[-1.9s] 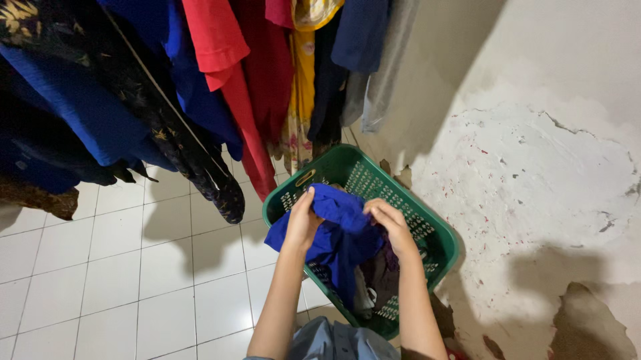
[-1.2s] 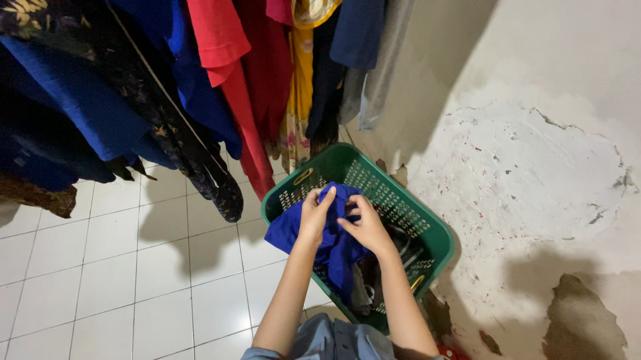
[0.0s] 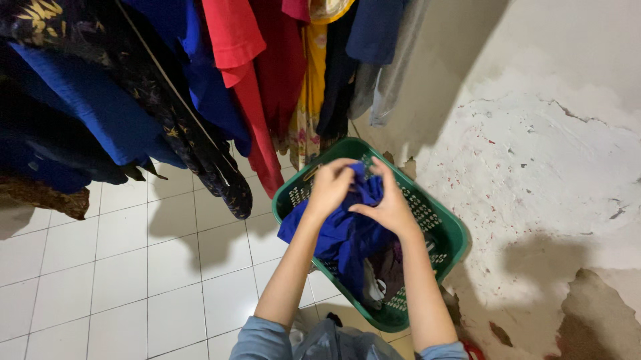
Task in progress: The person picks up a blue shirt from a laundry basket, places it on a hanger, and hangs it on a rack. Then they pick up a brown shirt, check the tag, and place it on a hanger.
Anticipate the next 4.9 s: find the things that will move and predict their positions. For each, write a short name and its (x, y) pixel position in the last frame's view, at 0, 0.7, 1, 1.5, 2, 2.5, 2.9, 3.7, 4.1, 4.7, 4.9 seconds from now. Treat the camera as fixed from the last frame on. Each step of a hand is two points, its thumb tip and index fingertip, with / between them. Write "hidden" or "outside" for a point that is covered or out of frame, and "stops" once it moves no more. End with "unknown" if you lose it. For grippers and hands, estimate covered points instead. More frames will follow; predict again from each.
blue shirt: (346, 225) (376, 207) (369, 230) (384, 212) (376, 188) (370, 193) (371, 189) (372, 197) (361, 211) (361, 216) (360, 210)
left hand: (351, 169)/(359, 161) (320, 211)/(308, 206) (369, 170)/(365, 176) (367, 193)/(374, 166) (336, 169)/(326, 164) (367, 168)/(365, 148) (342, 129)/(342, 132) (365, 185)/(367, 189) (345, 174)/(353, 175) (347, 184)/(356, 186) (346, 178)/(355, 180)
right hand: (356, 207)/(376, 165) (429, 173)/(464, 157) (371, 196)/(372, 181) (454, 124)/(433, 113) (422, 126)/(426, 122) (413, 131)/(403, 123) (407, 157)/(415, 137) (386, 150)/(404, 133) (392, 200)/(397, 189) (380, 186)/(392, 171) (383, 192)/(381, 191)

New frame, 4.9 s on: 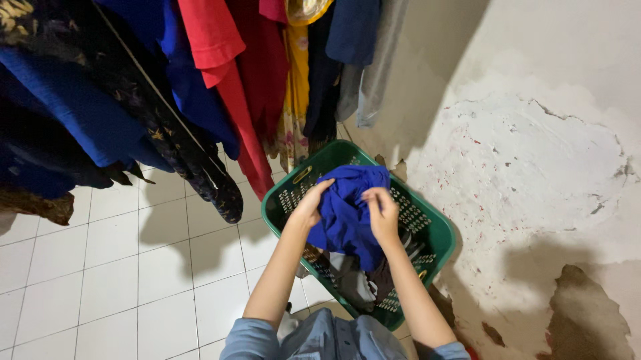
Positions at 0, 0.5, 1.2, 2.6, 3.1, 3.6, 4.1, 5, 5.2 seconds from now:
blue shirt: (348, 213) (353, 220) (356, 220) (343, 225) (338, 218) (337, 217) (335, 215) (348, 219) (349, 228)
left hand: (333, 182)/(342, 183) (359, 206)/(352, 194) (348, 204)/(347, 199) (339, 206)/(338, 199) (324, 197)/(330, 193) (321, 205)/(323, 196) (325, 197)/(331, 191) (306, 186)/(315, 189) (337, 188)/(345, 193)
right hand: (370, 195)/(368, 194) (353, 203)/(349, 188) (342, 206)/(337, 198) (349, 194)/(351, 193) (341, 211)/(342, 208) (365, 191)/(358, 189) (351, 194)/(359, 187) (414, 187)/(449, 179) (353, 208)/(354, 195)

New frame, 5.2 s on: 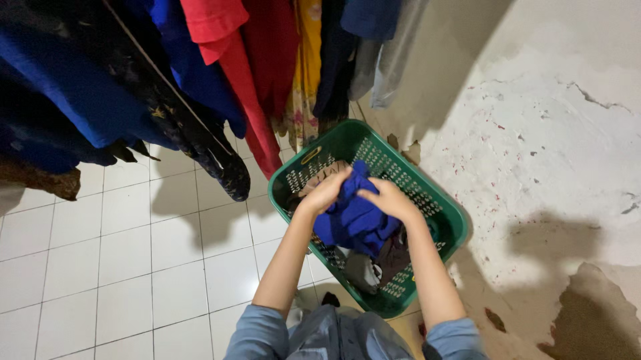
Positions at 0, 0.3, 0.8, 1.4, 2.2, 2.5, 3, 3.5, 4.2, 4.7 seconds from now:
blue shirt: (354, 215) (369, 214) (358, 201) (327, 193) stops
left hand: (344, 172)/(352, 177) (356, 195)/(360, 164) (298, 164)/(298, 157) (282, 185)/(286, 187) (83, 279)/(85, 273) outside outside outside unknown
right hand: (359, 194)/(361, 180) (395, 180)/(380, 178) (417, 160)/(414, 147) (342, 176)/(341, 164) (109, 255)/(98, 247) (16, 294)/(1, 289) outside outside outside outside

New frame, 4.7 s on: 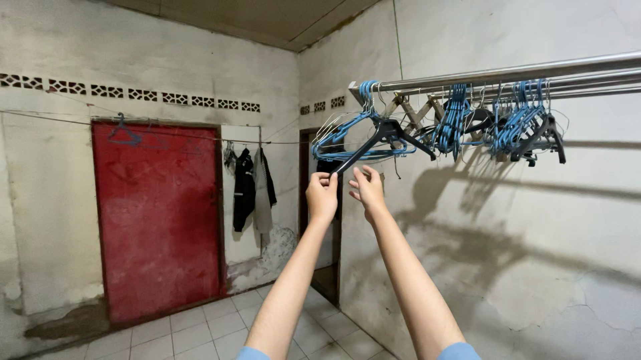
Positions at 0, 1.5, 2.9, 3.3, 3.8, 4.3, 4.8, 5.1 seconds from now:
black hanger with metal hook: (387, 133) (410, 239) outside hidden hidden hidden hidden hidden
left hand: (335, 174)/(328, 176) (363, 271)/(354, 242) outside unknown
right hand: (356, 170)/(363, 167) (428, 317)/(417, 292) outside unknown

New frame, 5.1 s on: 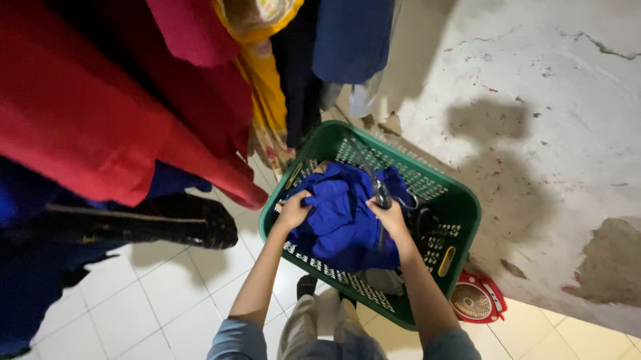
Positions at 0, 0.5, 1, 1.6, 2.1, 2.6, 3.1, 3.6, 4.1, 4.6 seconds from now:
blue shirt: (343, 218) (346, 242) (349, 238) (348, 254) (342, 270) (334, 267) (336, 274) (345, 273) (351, 271) (341, 265)
black hanger with metal hook: (381, 194) (335, 192) (375, 173) (408, 207) (366, 214) (385, 199) (380, 195) (376, 212) (353, 213) (323, 194)
left hand: (312, 205)/(313, 198) (298, 251)/(302, 245) (312, 236)/(302, 224) (299, 211)/(288, 204) (314, 219)/(314, 211) (275, 223)/(270, 213) (278, 237)/(260, 216) (291, 236)/(287, 233) (319, 254)/(301, 231) (284, 241)/(280, 234)
right hand: (367, 204)/(370, 201) (340, 207)/(345, 192) (372, 189)/(382, 177) (413, 219)/(413, 225) (366, 222)/(369, 224) (391, 208)/(389, 217) (383, 203)/(383, 209) (380, 219)/(383, 219) (356, 224)/(359, 223) (428, 162)/(431, 154)

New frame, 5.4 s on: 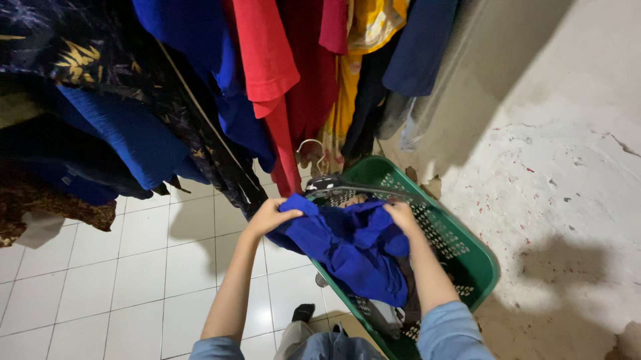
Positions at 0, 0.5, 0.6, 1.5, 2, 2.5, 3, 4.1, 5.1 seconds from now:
blue shirt: (351, 245) (368, 243) (369, 242) (375, 245) (369, 242) (385, 242) (383, 225) (85, 308) outside
black hanger with metal hook: (329, 186) (358, 193) (360, 191) (361, 199) (370, 196) (385, 174) (384, 166) outside outside
left hand: (300, 213)/(300, 212) (321, 204)/(306, 209) (323, 202)/(307, 207) (327, 212)/(309, 217) (334, 206)/(322, 204) (330, 185)/(329, 177) (330, 178)/(329, 157) outside outside
right hand: (381, 201)/(381, 197) (424, 197)/(426, 195) (428, 200)/(433, 197) (437, 199)/(444, 197) (419, 210)/(425, 200) (431, 199)/(438, 189) (428, 185)/(439, 180) (61, 230)/(80, 214) outside

